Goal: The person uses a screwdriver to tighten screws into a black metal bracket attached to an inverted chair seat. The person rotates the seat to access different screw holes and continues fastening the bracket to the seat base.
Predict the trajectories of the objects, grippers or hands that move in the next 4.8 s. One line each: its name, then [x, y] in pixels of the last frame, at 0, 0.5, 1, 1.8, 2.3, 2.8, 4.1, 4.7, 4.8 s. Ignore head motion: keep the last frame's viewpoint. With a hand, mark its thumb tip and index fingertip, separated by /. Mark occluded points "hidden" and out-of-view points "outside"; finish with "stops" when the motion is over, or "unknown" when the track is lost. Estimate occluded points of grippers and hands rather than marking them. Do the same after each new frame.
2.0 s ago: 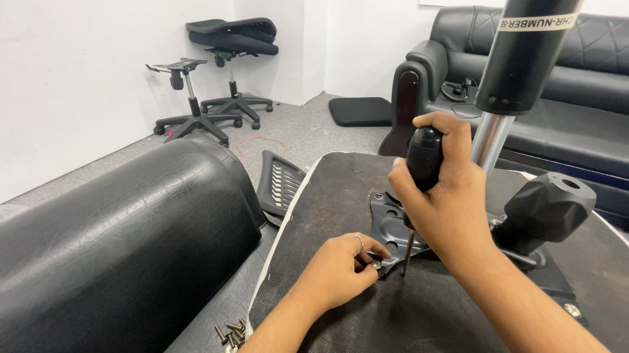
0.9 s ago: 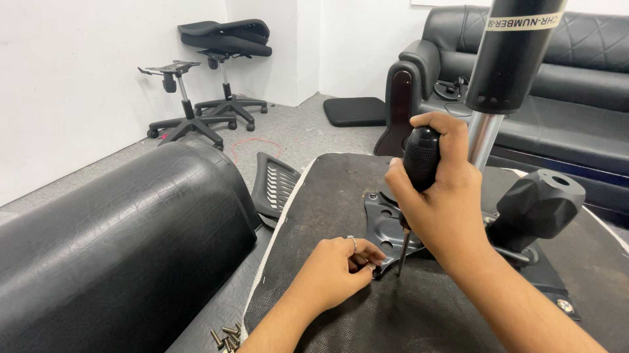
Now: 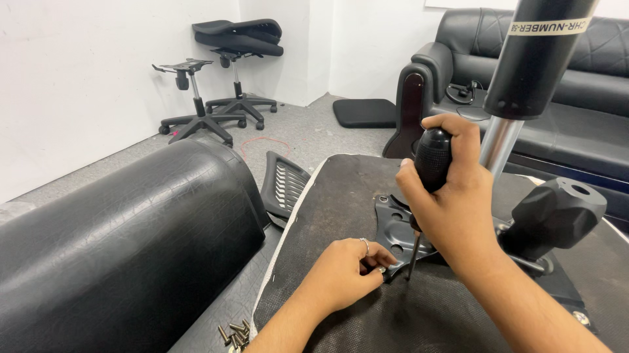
right hand: [408, 163]/[434, 123] [412, 163]/[438, 123] [413, 163]/[439, 123] [406, 160]/[429, 121] [398, 159]/[421, 120] [405, 159]/[429, 119] stops

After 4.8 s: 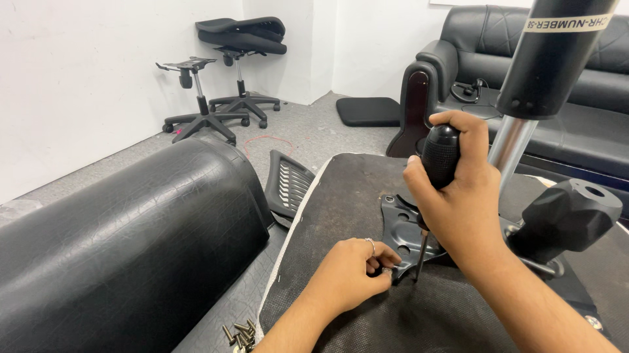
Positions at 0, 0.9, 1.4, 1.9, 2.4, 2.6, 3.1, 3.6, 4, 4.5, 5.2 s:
black-handled screwdriver: [438, 180] [440, 181] [441, 181] [441, 181] [442, 181] [441, 180] [427, 180] [428, 176] [422, 173] [407, 181] [408, 181]
left hand: [389, 277]/[396, 261] [387, 276]/[395, 258] [390, 277]/[397, 261] [392, 277]/[396, 259] [390, 275]/[394, 261] [392, 276]/[393, 267] [395, 276]/[384, 270] [390, 281]/[394, 270] stops
right hand: [415, 160]/[441, 120] [420, 159]/[446, 121] [421, 159]/[447, 120] [420, 160]/[447, 121] [421, 159]/[447, 120] [419, 159]/[445, 120] [406, 160]/[429, 120] [407, 155]/[429, 117] [400, 154]/[422, 115] [387, 162]/[401, 124] [386, 162]/[402, 125]

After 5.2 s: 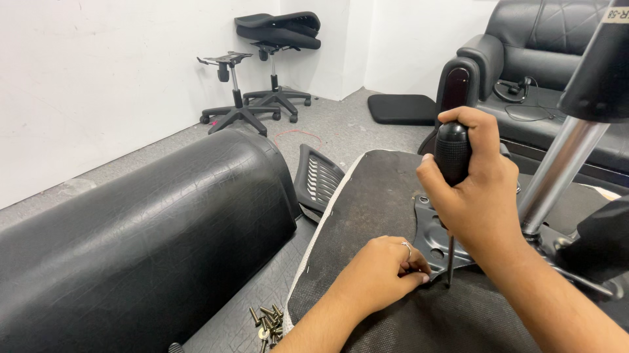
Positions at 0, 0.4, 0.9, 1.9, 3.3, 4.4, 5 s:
left hand: [426, 281]/[428, 272] [422, 281]/[431, 272] [419, 277]/[428, 269] [421, 274]/[427, 264] stops

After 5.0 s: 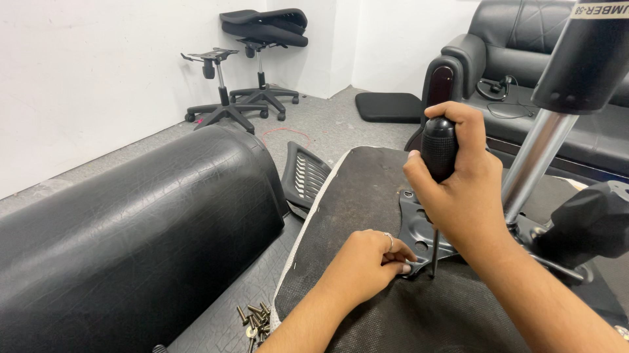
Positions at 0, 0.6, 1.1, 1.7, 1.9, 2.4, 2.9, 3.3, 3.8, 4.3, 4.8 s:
black-handled screwdriver: [438, 175] [448, 172] [461, 168] [454, 177] [453, 177] [454, 186] [457, 179] [461, 180] [461, 182] [460, 181] [450, 181]
left hand: [408, 268]/[412, 258] [410, 270]/[402, 264] [406, 270]/[403, 263] [408, 271]/[401, 258] [409, 271]/[404, 258] [407, 270]/[405, 260] [403, 264]/[403, 257] [400, 261]/[402, 256] [396, 248]/[398, 247] [399, 260]/[402, 255] [403, 266]/[401, 255]
right hand: [416, 155]/[438, 112] [426, 147]/[450, 109] [460, 114]/[503, 72] [456, 133]/[489, 95] [451, 132]/[484, 97] [454, 140]/[483, 104] [457, 136]/[492, 94] [465, 129]/[497, 97] [466, 131]/[498, 101] [465, 132]/[494, 100] [447, 134]/[473, 97]

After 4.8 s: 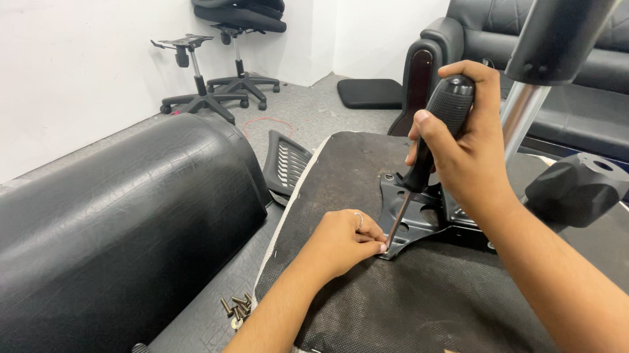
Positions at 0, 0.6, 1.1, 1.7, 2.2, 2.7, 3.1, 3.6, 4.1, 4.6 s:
black-handled screwdriver: [425, 162] [411, 166] [398, 163] [396, 165] [398, 165] [407, 162] [393, 166] [392, 170] [397, 166] [399, 166]
right hand: [421, 116]/[445, 77] [412, 124]/[440, 83] [384, 126]/[415, 85] [387, 136]/[395, 85] [392, 135]/[396, 85] [395, 131]/[412, 84] [380, 141]/[384, 94] [373, 146]/[392, 97] [378, 133]/[415, 86] [383, 147]/[409, 71]

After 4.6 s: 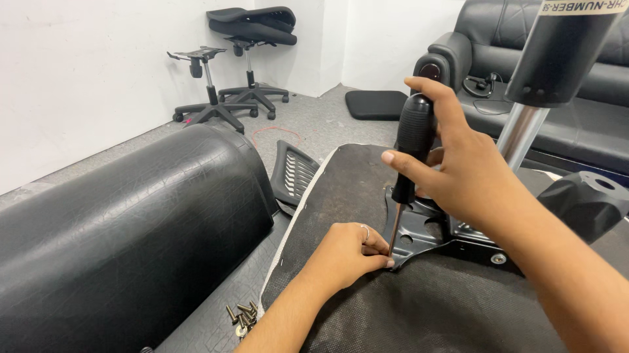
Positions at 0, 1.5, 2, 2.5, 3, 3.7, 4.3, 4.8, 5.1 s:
black-handled screwdriver: [407, 178] [417, 172] [437, 177] [427, 181] [423, 182] [427, 182] [459, 164] [501, 142] [501, 140]
small metal screw: hidden hidden hidden hidden hidden hidden [363, 226] [373, 199] [385, 176]
left hand: [391, 264]/[388, 253] [391, 262]/[389, 250] [378, 247]/[390, 240] [365, 246]/[373, 241] [368, 226]/[374, 223] [384, 233]/[381, 232] [367, 232]/[374, 219] [379, 202]/[378, 194] [383, 175]/[391, 171]
right hand: [391, 159]/[417, 86] [404, 150]/[432, 76] [421, 152]/[446, 71] [413, 156]/[436, 82] [409, 155]/[437, 81] [419, 156]/[441, 79] [455, 132]/[502, 63] [501, 119]/[568, 74] [510, 127]/[564, 92]

